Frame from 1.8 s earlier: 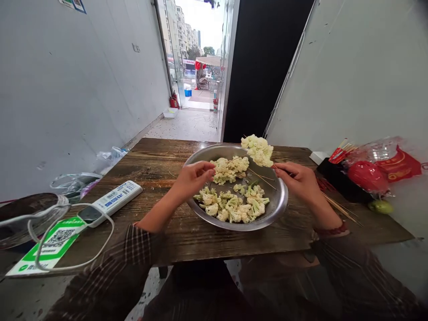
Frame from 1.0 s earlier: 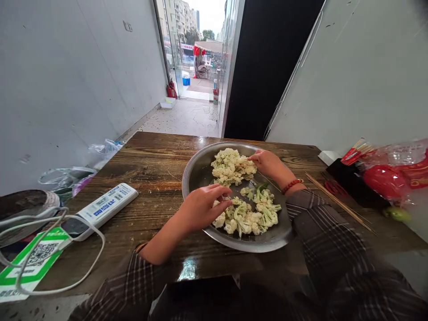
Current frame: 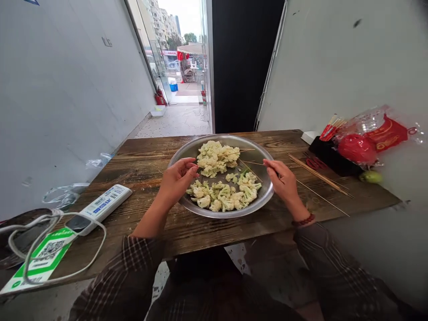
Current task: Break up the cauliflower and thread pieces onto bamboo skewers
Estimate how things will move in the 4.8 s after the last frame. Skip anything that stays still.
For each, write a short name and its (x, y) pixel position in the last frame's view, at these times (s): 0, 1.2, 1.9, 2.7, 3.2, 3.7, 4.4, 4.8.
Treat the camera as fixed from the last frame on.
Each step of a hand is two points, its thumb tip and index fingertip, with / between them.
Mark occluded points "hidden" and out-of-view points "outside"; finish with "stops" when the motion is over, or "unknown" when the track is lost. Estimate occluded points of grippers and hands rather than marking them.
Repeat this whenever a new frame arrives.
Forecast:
bamboo skewer: (320, 196) (300, 163) (274, 177) (274, 175) (259, 182) (251, 197) (258, 199) (259, 199)
small cauliflower floret: hidden hidden hidden (235, 165) (229, 161) (226, 161) hidden hidden
right hand: (269, 169)/(262, 162) (290, 157)/(286, 156) (256, 164)/(252, 164) (255, 164)/(250, 164) (251, 170)/(247, 170) (242, 180)/(239, 183) (249, 177)/(242, 176) (249, 177)/(243, 176)

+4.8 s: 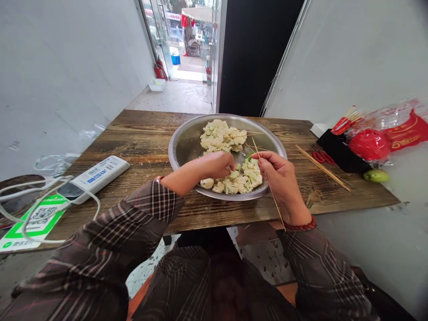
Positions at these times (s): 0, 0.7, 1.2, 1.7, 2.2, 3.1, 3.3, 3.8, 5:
bamboo skewer: (269, 183) (265, 181) (269, 177) (268, 176) (260, 178) (256, 173) stops
cauliflower floret with long green stem: hidden (243, 158) (244, 155) (238, 151) (234, 140) (234, 139) (234, 141) (237, 139) (242, 140)
left hand: (226, 172)/(233, 174) (247, 161)/(242, 161) (241, 149)/(245, 151) (242, 151)/(240, 146) (237, 140)/(232, 139) (237, 139)/(235, 139) (239, 139)/(235, 139) (240, 141)/(237, 138) (243, 143)/(236, 142)
right hand: (259, 160)/(252, 158) (248, 161)/(247, 159) (258, 157)/(256, 157) (258, 157)/(251, 150) (245, 163)/(235, 153) (246, 162)/(237, 147) (247, 161)/(238, 147) (247, 160)/(238, 149) (250, 160)/(241, 148)

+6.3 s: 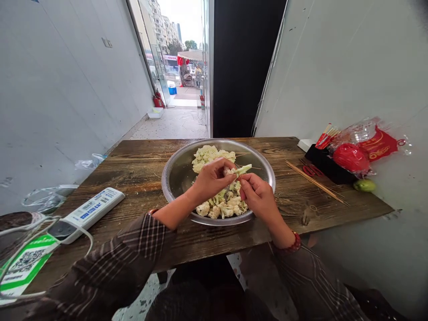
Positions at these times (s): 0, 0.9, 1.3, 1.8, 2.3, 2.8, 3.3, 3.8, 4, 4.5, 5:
cauliflower floret with long green stem: (239, 170) (227, 167) (227, 168) (230, 164) (229, 167) (230, 166) (231, 168) (232, 167) (231, 166) (229, 165) (225, 164)
left hand: (239, 177)/(236, 172) (224, 165)/(227, 164) (225, 162)/(227, 164) (231, 170)/(227, 161) (231, 169)/(226, 164) (230, 167)/(227, 162) (229, 169)/(226, 161) (233, 174)/(229, 164) (233, 171)/(227, 164) (231, 168)/(227, 163) (227, 166)/(222, 164)
right hand: (241, 181)/(237, 183) (239, 186)/(235, 186) (239, 187)/(235, 186) (241, 184)/(235, 181) (240, 187)/(232, 172) (241, 186)/(233, 171) (241, 187)/(232, 180) (243, 187)/(234, 182) (242, 188)/(233, 182) (240, 186)/(235, 180) (237, 187)/(230, 183)

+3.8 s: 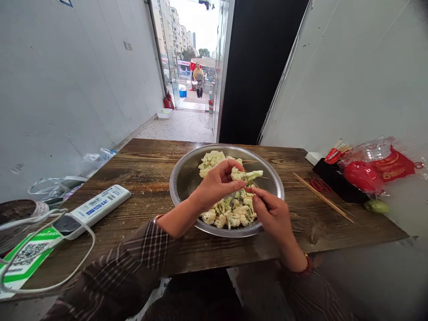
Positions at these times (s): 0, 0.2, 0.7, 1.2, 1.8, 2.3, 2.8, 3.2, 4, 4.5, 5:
bamboo skewer: (263, 213) (262, 213) (260, 210) (258, 211) (264, 224) (264, 218) (263, 215) (262, 213) (269, 210) (270, 206) (273, 207)
cauliflower floret with long green stem: (246, 177) (244, 175) (243, 173) (238, 172) (246, 179) (249, 180) (249, 181) (249, 182) (256, 174) (259, 176) (260, 175)
left hand: (248, 183)/(242, 173) (247, 181)/(241, 173) (245, 177)/(240, 172) (239, 174)/(234, 172) (246, 185)/(243, 180) (247, 174)/(247, 173) (249, 183)/(245, 176) (248, 181)/(246, 178) (236, 172)/(236, 173) (243, 198)/(246, 199) (251, 201)/(252, 201)
right hand: (254, 197)/(244, 190) (253, 198)/(244, 191) (251, 196)/(245, 188) (248, 196)/(240, 192) (251, 193)/(241, 187) (254, 192)/(246, 184) (253, 194)/(248, 187) (253, 195)/(248, 189) (263, 188)/(258, 184) (266, 188)/(260, 184) (267, 188)/(261, 183)

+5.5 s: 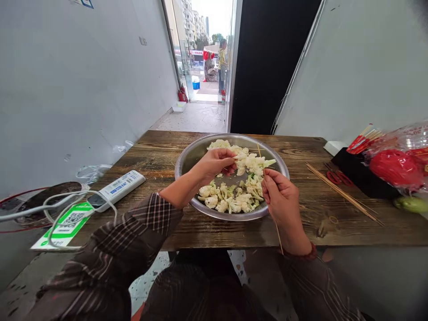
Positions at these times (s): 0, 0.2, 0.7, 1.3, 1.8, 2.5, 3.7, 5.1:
bamboo skewer: (270, 199) (269, 200) (264, 199) (254, 202) stops
cauliflower floret with long green stem: (258, 164) (256, 164) (251, 169) (238, 177) stops
pale cauliflower floret: (235, 159) (230, 159) (223, 156) (226, 150) (218, 156) (218, 159) (218, 162) (219, 158)
left hand: (239, 161)/(236, 160) (234, 159)/(230, 161) (231, 156)/(225, 156) (227, 153)/(222, 150) (222, 149)/(222, 154) (224, 149)/(221, 157) (226, 152)/(222, 163) (227, 154)/(220, 165)
right hand: (264, 176)/(260, 173) (263, 177)/(259, 174) (258, 180)/(254, 177) (247, 187)/(242, 186) stops

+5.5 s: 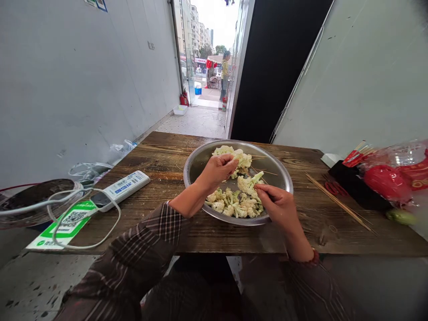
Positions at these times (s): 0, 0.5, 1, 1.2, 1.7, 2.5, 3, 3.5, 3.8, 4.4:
pale cauliflower floret: (233, 162) (232, 162) (233, 161) (232, 162) (234, 160) (245, 165) (245, 163) (239, 161) stops
left hand: (242, 161)/(231, 172) (241, 159)/(233, 168) (241, 160)/(232, 168) (241, 160)/(231, 167) (243, 160)/(232, 170) (250, 165)/(241, 171) (247, 162)/(242, 169) (241, 158)/(239, 164) (238, 155)/(235, 160) (241, 157)/(237, 162)

